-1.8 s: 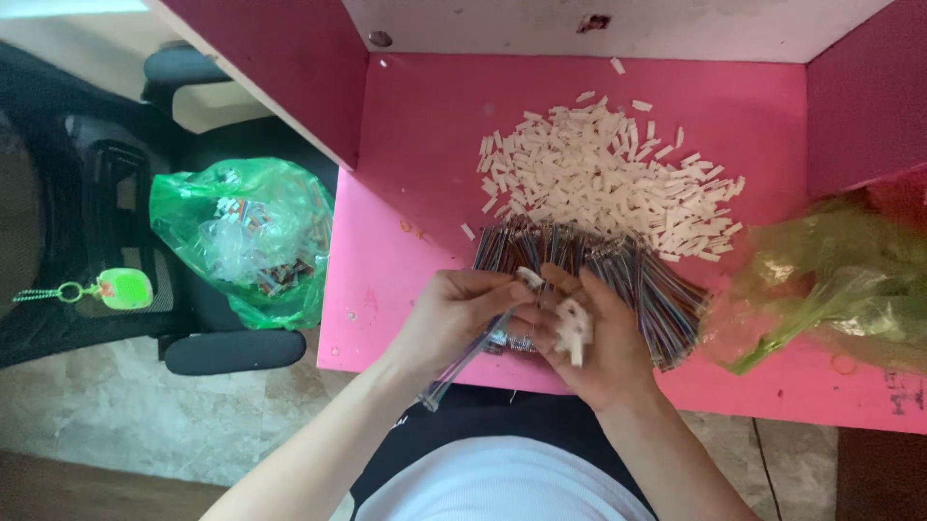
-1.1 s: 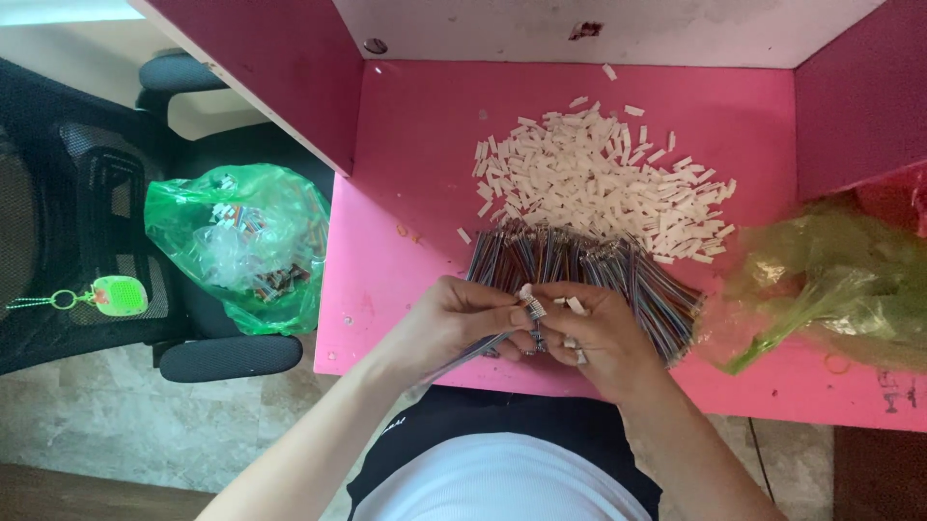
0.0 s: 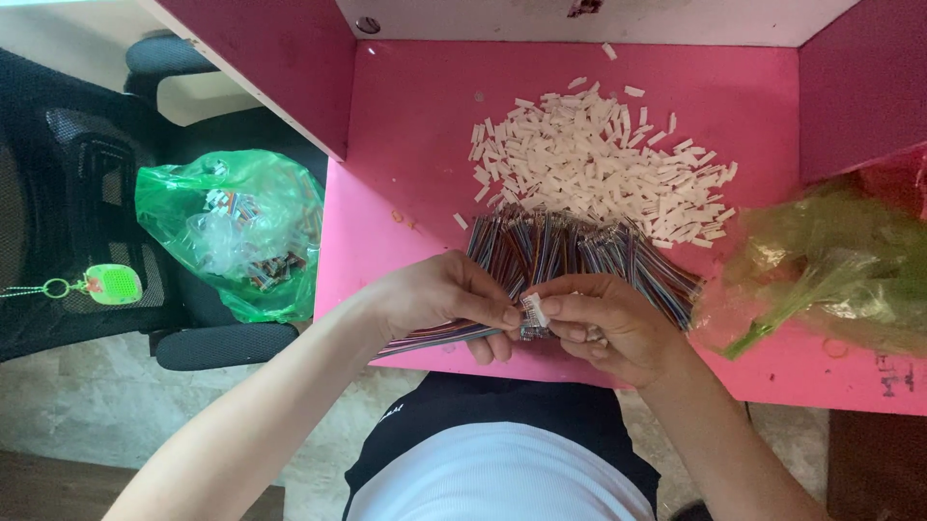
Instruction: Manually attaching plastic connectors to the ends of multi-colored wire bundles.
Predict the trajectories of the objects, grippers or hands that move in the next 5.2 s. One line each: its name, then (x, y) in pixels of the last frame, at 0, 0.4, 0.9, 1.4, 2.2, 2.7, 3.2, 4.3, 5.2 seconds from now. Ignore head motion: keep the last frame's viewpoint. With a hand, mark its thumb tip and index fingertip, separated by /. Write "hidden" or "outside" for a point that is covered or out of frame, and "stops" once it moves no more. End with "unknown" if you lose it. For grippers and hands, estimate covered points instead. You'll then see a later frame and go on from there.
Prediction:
multicolored ribbon cable: (450, 333) (452, 334) (448, 331) (449, 346) (489, 304) (489, 299) (397, 300) (388, 300) (394, 279)
handful of white plastic connectors: (592, 333) (592, 334) (583, 303) (570, 303) (570, 298) (562, 297) (576, 305) (575, 319) (591, 371)
white plastic connector: (535, 308) (534, 308) (531, 306) (523, 300) (523, 298) (519, 297) (532, 293) (492, 269) (439, 253)
left hand: (516, 320)/(515, 332) (516, 319)/(513, 335) (516, 318)/(507, 327) (516, 316)/(510, 323) (513, 305)/(498, 327) (508, 313)/(495, 326) (504, 314)/(506, 293) (474, 301)/(488, 290) (543, 333)/(525, 317)
right hand: (553, 302)/(533, 298) (553, 304)/(533, 298) (549, 304)/(535, 296) (530, 312)/(526, 305) (534, 307)/(529, 298) (530, 300)/(525, 296) (544, 290)/(536, 289) (560, 275)/(549, 290) (555, 326)/(554, 343)

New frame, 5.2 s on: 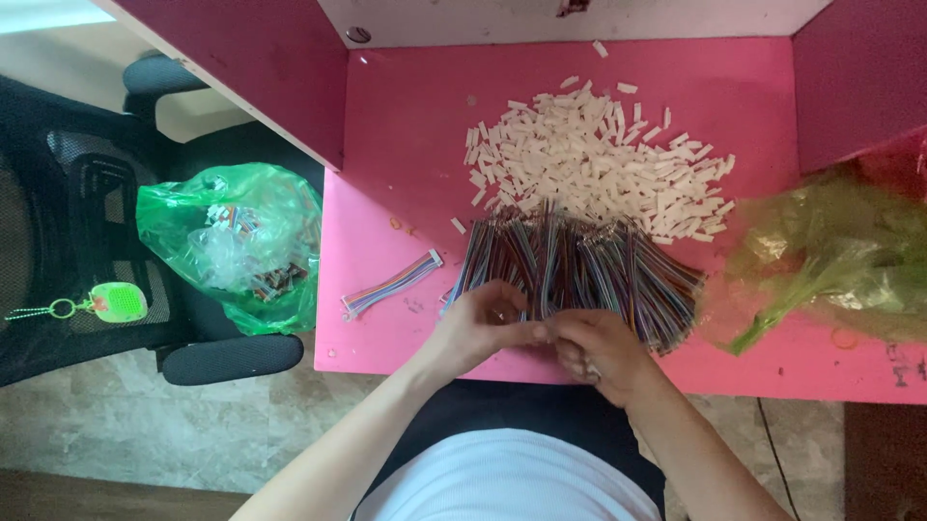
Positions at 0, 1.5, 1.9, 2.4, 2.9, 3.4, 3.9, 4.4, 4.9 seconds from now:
handful of white plastic connectors: (589, 368) (593, 333) (595, 337) (591, 342) (585, 322) (579, 320) (589, 339) (582, 319) (578, 326)
left hand: (539, 332)/(522, 316) (538, 299)/(546, 307) (529, 295)/(539, 301) (528, 300)/(536, 306) (525, 299)/(533, 304) (523, 302)/(530, 310) (526, 300)/(535, 305) (520, 296)/(531, 302) (525, 302)/(532, 311)
right hand: (551, 324)/(551, 341) (548, 261)/(539, 284) (555, 254)/(582, 313) (554, 259)/(573, 314) (564, 255)/(565, 309) (553, 256)/(572, 323) (550, 257)/(561, 298) (559, 262)/(562, 317) (551, 264)/(511, 282)

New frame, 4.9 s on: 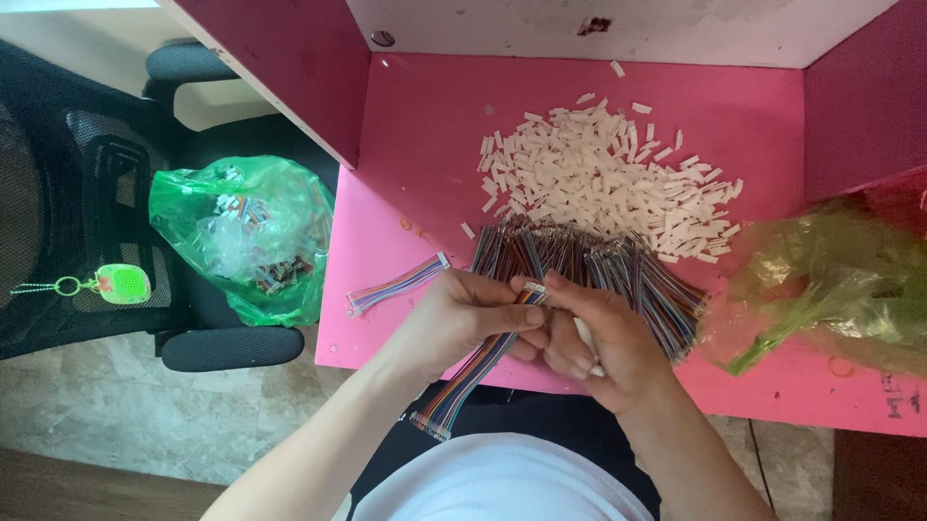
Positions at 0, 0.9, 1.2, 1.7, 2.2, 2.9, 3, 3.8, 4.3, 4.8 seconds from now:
multicolored ribbon cable: (478, 363) (465, 365) (481, 358) (466, 352) (454, 349) (464, 340) (466, 341) (477, 352) (511, 313) (450, 290)
handful of white plastic connectors: (587, 340) (583, 337) (577, 337) (596, 325) (598, 335) (602, 320) (602, 319) (588, 322) (593, 313) (624, 294)
white plastic connector: hidden (534, 277) (546, 314) (544, 319) (540, 324) (545, 319) (544, 318) (538, 322) (543, 313) (458, 266)
left hand: (536, 314)/(542, 323) (521, 291)/(531, 297) (528, 326)/(540, 335) (529, 330)/(536, 342) (521, 337)/(524, 350) (526, 331)/(519, 345) (526, 334)/(518, 345) (520, 334)/(516, 349) (512, 331)/(503, 350) (445, 284)/(447, 290)
right hand: (563, 277)/(522, 293) (584, 269)/(536, 273) (555, 302)/(536, 290) (564, 329)/(545, 315) (561, 323)/(545, 321) (561, 318)/(546, 314) (557, 317)/(544, 313) (542, 330)/(536, 319) (551, 316)/(543, 306) (583, 282)/(578, 277)

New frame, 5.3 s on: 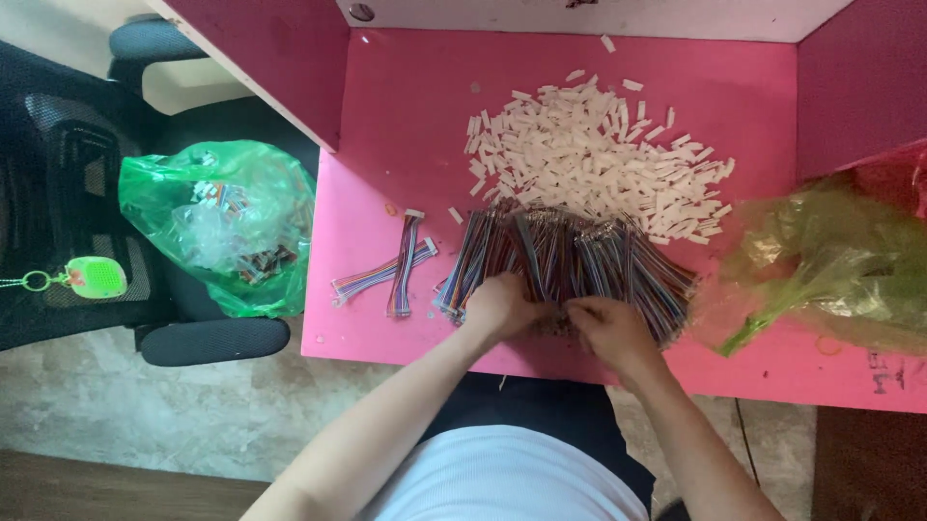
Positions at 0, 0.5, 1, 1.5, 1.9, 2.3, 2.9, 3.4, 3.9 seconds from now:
multicolored ribbon cable: (527, 260) (517, 245) (501, 268) (501, 343) (489, 359) (478, 354) (479, 354) (469, 349) (466, 360)
handful of white plastic connectors: hidden hidden hidden (608, 301) (591, 304) (583, 302) (573, 311) (582, 317) (578, 328)
left hand: (558, 306)/(518, 293) (542, 303)/(549, 297) (473, 201)/(498, 205) (549, 288)/(554, 296) (542, 297)/(549, 305) (538, 292)/(553, 308) (524, 290)/(541, 300) (518, 291)/(528, 299) (529, 314)/(544, 325)
right hand: (575, 308)/(566, 304) (544, 315)/(541, 332) (545, 332)/(539, 348) (587, 246)/(588, 300) (571, 258)/(575, 305) (562, 258)/(532, 275) (565, 265)/(526, 285) (582, 273)/(535, 262) (554, 309)/(524, 289)

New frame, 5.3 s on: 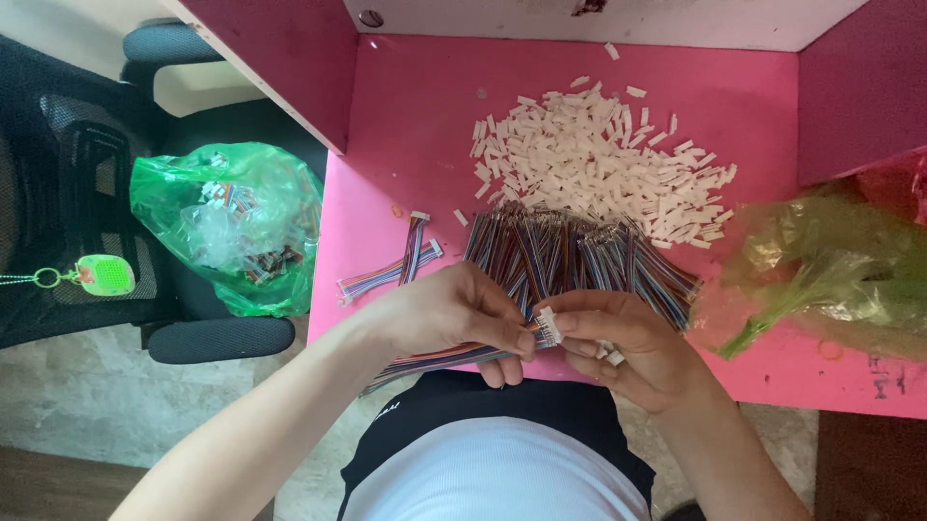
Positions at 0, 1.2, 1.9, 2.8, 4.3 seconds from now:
multicolored ribbon cable: (449, 356) (466, 352) (457, 340) (499, 325) (415, 303)
handful of white plastic connectors: (608, 352) (608, 317) (602, 317) (594, 319) (583, 327)
white plastic connector: (549, 324) (552, 318) (547, 316) (543, 318) (539, 302)
left hand: (529, 343)/(526, 357) (532, 339)/(516, 349) (536, 332)/(526, 343) (527, 324)/(512, 338) (521, 324)/(528, 308)
right hand: (569, 319)/(547, 312) (566, 317)/(553, 312) (547, 326)/(542, 315) (544, 323)/(540, 315) (553, 301)/(546, 303)

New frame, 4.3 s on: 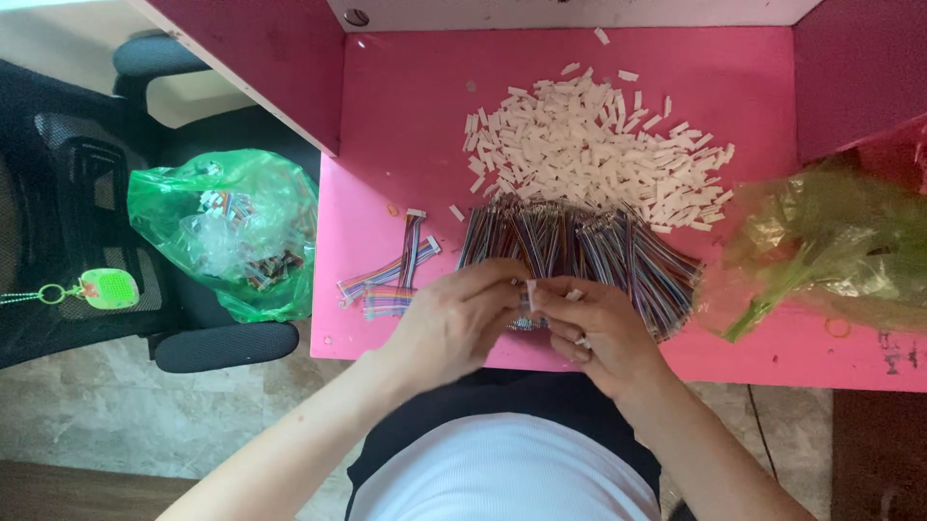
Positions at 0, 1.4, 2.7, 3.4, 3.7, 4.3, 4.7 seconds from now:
multicolored ribbon cable: (403, 301) (373, 241) stops
multicolored ribbon cable: hidden (521, 254) (491, 341) (476, 344) (470, 353) (458, 351) (457, 348)
handful of white plastic connectors: (578, 318) (572, 322) hidden (581, 309) (576, 330) (598, 327) (586, 308)
white plastic connector: (532, 295) (421, 220) stops
white plastic connector: hidden hidden hidden (554, 280) (538, 296) (538, 297) (538, 310)
left hand: (514, 318)/(520, 302) (526, 278)/(538, 282) (539, 286)/(552, 287) (522, 301)/(534, 307) (527, 315)/(543, 323) (521, 330)/(528, 339) (525, 329)/(530, 339)
right hand: (547, 294)/(541, 296) (532, 328)/(537, 336) (557, 258)/(531, 263) (567, 274)/(543, 270) (553, 284)/(531, 277) (549, 303)/(531, 298) (553, 306)/(531, 293)

